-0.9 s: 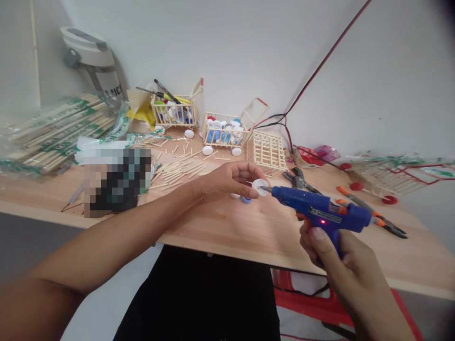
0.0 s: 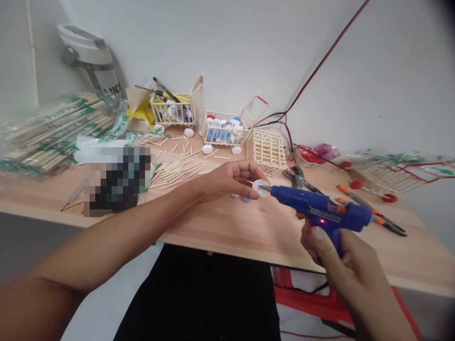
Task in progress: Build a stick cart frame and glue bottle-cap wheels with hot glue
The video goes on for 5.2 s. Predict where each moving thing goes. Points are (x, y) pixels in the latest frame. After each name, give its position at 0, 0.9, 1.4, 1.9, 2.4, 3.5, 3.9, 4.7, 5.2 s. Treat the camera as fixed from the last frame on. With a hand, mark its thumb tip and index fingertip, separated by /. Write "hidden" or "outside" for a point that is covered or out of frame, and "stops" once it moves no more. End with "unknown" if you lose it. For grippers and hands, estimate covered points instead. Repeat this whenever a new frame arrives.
blue hot glue gun: (323, 211) (326, 214) (325, 214) (330, 213) (329, 213) (335, 214) (333, 213) (338, 213) (341, 212)
right hand: (306, 230)/(312, 250) (308, 234)/(320, 258) (307, 233)/(323, 261) (315, 233)/(321, 252) (314, 236)/(326, 259) (322, 234)/(328, 260) (317, 236)/(328, 264) unknown

